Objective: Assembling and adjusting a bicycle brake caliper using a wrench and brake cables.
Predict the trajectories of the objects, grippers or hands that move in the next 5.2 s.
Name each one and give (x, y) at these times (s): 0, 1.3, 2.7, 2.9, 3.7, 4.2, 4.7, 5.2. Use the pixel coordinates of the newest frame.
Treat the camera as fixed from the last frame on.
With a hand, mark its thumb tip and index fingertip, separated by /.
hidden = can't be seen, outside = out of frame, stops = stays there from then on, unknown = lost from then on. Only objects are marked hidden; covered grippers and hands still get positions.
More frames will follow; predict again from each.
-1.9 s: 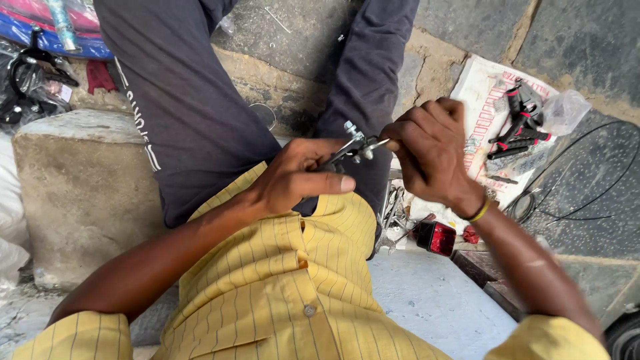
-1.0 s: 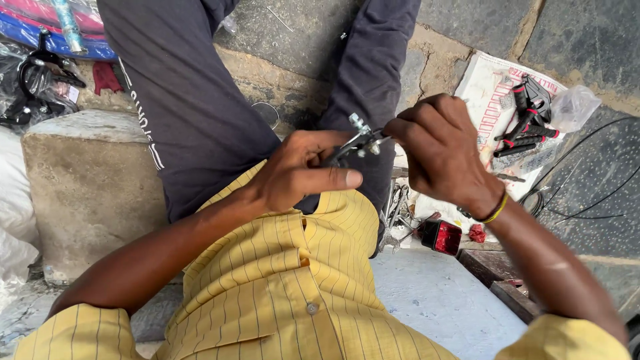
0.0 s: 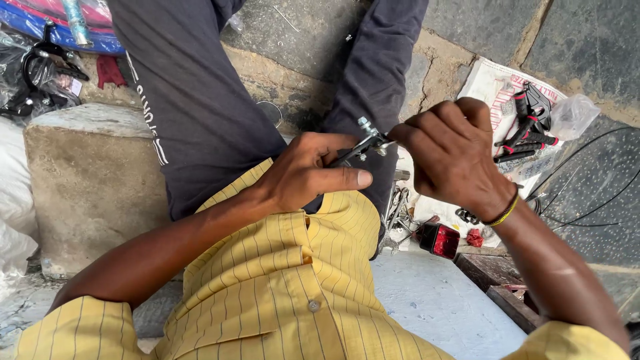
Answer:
black brake caliper with short bolt: (364, 148) (354, 126) (347, 111) (341, 127) (316, 117) (319, 162) (306, 176) (304, 181)
small silver open-end wrench: (390, 140) (386, 139) (403, 144) (392, 140) (338, 120) (337, 171) (317, 162) (316, 166)
left hand: (362, 180)/(357, 174) (362, 162)/(368, 121) (336, 172)/(360, 93) (335, 184)/(355, 120) (305, 71)/(339, 97) (327, 187)/(336, 140) (331, 203)/(324, 171) (328, 206)/(322, 183)
right hand: (403, 144)/(398, 138) (387, 146)/(386, 142) (406, 136)/(368, 142) (403, 123)/(364, 126) (342, 124)/(335, 120) (356, 173)/(347, 165) (328, 179)/(326, 162) (330, 170)/(322, 158)

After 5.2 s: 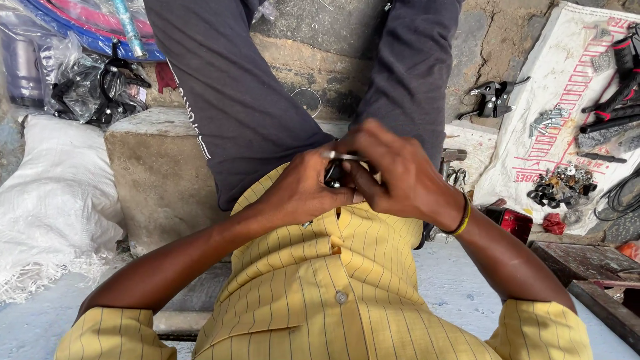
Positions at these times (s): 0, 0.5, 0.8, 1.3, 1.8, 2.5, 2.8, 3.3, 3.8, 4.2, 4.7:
black brake caliper with short bolt: (335, 173) (350, 133) (338, 134) (335, 175) (328, 163) (334, 173) (334, 177) (335, 174) (336, 175) (332, 169) (336, 175)
small silver open-end wrench: (345, 157) (361, 147) (368, 155) (350, 163) (359, 139) (366, 155) (367, 156) (367, 153) (364, 159) (366, 188) (358, 161)
left hand: (360, 198)/(354, 174) (337, 129)/(360, 123) (352, 162)/(354, 117) (325, 131)/(336, 177) (303, 118)/(315, 110) (332, 129)/(353, 146) (333, 125)/(357, 152) (328, 129)/(349, 161) (332, 135)/(355, 166) (323, 136)/(352, 160) (329, 137)/(352, 169)
right hand: (360, 160)/(350, 148) (362, 161)/(356, 155) (380, 160)/(380, 153) (354, 174)/(350, 153) (346, 165)/(358, 148) (355, 163)/(357, 153) (354, 166)/(359, 156) (349, 169)/(358, 154) (389, 154)/(373, 141) (378, 178)/(378, 184) (391, 155)/(358, 151)

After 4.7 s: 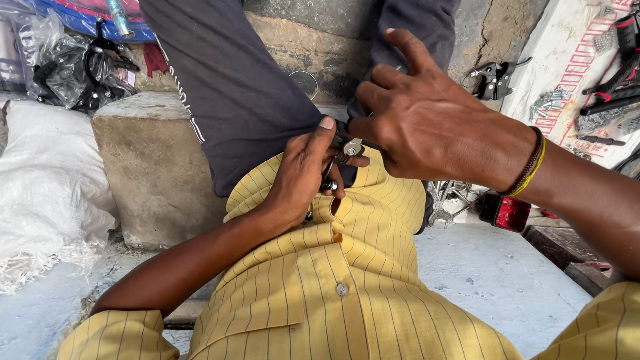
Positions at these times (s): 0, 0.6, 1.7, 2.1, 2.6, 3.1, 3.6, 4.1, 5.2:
black brake caliper with short bolt: (334, 160) (332, 157) (341, 160) (346, 169) (323, 132) (329, 143) (325, 142) (329, 139) (310, 153)
small silver open-end wrench: (357, 145) (362, 146) (376, 146) (366, 156) (358, 124) (350, 132) (363, 133) (347, 135) (326, 128)
left hand: (326, 120)/(350, 153) (325, 119)/(354, 147) (336, 121)/(361, 152) (348, 122)/(362, 157) (304, 92)/(342, 112) (317, 102)/(346, 128) (307, 102)/(342, 122) (316, 107)/(340, 105) (298, 104)/(317, 129)
right hand: (391, 138)/(357, 135) (387, 149)/(377, 152) (411, 141)/(393, 134) (391, 152)/(396, 133) (367, 128)/(370, 135) (359, 129)/(381, 132) (359, 134)/(373, 141) (353, 133)/(365, 150) (335, 134)/(331, 141)

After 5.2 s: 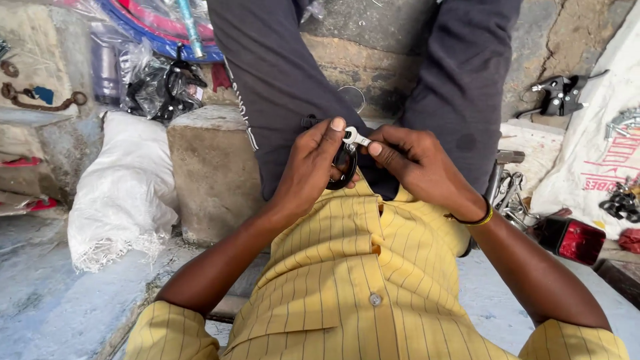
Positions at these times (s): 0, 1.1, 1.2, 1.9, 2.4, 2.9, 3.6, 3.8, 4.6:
black brake caliper with short bolt: (345, 165) (371, 166) (375, 164) (373, 141) (381, 149) (379, 158) (378, 168) (377, 173) (374, 184)
small silver open-end wrench: (362, 141) (395, 143) (379, 140) (398, 125) (413, 137) (407, 146) (398, 147) (399, 149) hidden
left hand: (336, 119)/(353, 142) (368, 106)/(390, 138) (363, 104)/(386, 139) (367, 139)/(389, 115) (364, 110)/(402, 124) (368, 110)/(404, 131) (368, 121)/(400, 143) (366, 122)/(397, 146) (376, 131)/(390, 160)
right hand: (370, 148)/(367, 154) (393, 151)/(407, 135) (389, 152)/(394, 138) (393, 133)/(398, 123) (402, 143)/(409, 131) (395, 149)/(402, 142) (433, 143)/(413, 130) (436, 156)/(407, 138) (411, 152)/(402, 129)

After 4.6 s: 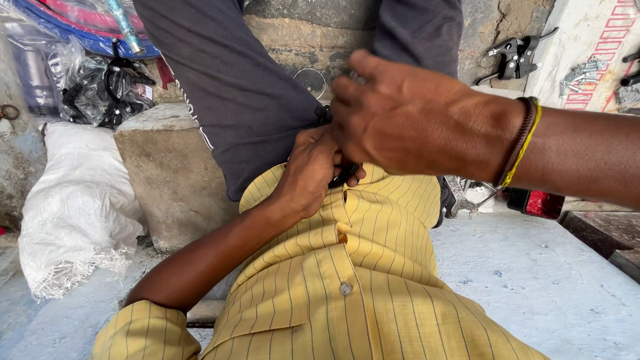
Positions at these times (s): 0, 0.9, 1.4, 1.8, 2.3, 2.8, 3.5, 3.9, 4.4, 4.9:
black brake caliper with short bolt: (345, 172) (89, 62) (100, 90) (107, 104) stops
small silver open-end wrench: hidden (585, 19) (515, 105) (446, 28) (458, 42) (631, 160) (458, 62) (428, 71) (397, 106) (400, 133)
black brake caliper with long bolt: hidden hidden hidden (423, 40) (439, 36) (513, 220) (332, 35) (323, 62) (347, 71) (342, 87)
left hand: (339, 118)/(356, 147) (97, 67)/(89, 56) unknown
right hand: (375, 138)/(364, 114) (560, 46)/(559, 47) (509, 95)/(511, 105) (442, 33)/(441, 42) (449, 41)/(451, 46) (586, 174)/(556, 177) (431, 69)/(415, 68) (404, 81)/(400, 63) (387, 107)/(383, 93) (416, 115)/(407, 85)

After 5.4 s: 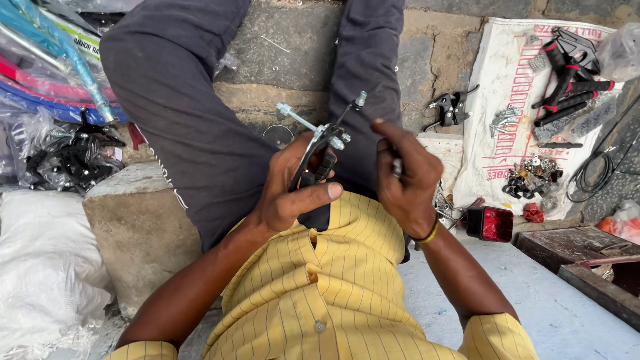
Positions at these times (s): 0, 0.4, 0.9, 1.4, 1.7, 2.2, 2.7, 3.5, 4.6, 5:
small silver open-end wrench: (397, 167) (399, 143) (403, 144) (399, 142) (435, 108) (428, 105) (351, 168) (361, 169) (362, 172) (402, 163)
black brake caliper with long bolt: (322, 142) (330, 159) (344, 170) (347, 171) (342, 169) (323, 171) (329, 176) (333, 187) (335, 182) (339, 171)
left hand: (333, 189)/(335, 153) (332, 208)/(335, 148) (342, 219)/(341, 153) (346, 220)/(342, 154) (343, 220)/(341, 153) (329, 216)/(339, 164) (336, 214)/(335, 190) (332, 227)/(341, 197) (340, 230)/(344, 173) (349, 209)/(342, 154)
right hand: (386, 144)/(374, 122) (379, 131)/(374, 116) (384, 127)/(388, 124) (377, 127)/(393, 138) (399, 119)/(421, 132) (412, 122)/(426, 123) (384, 154)/(355, 148) (383, 156)/(363, 159) (374, 165)/(366, 162) (365, 157)/(367, 171)

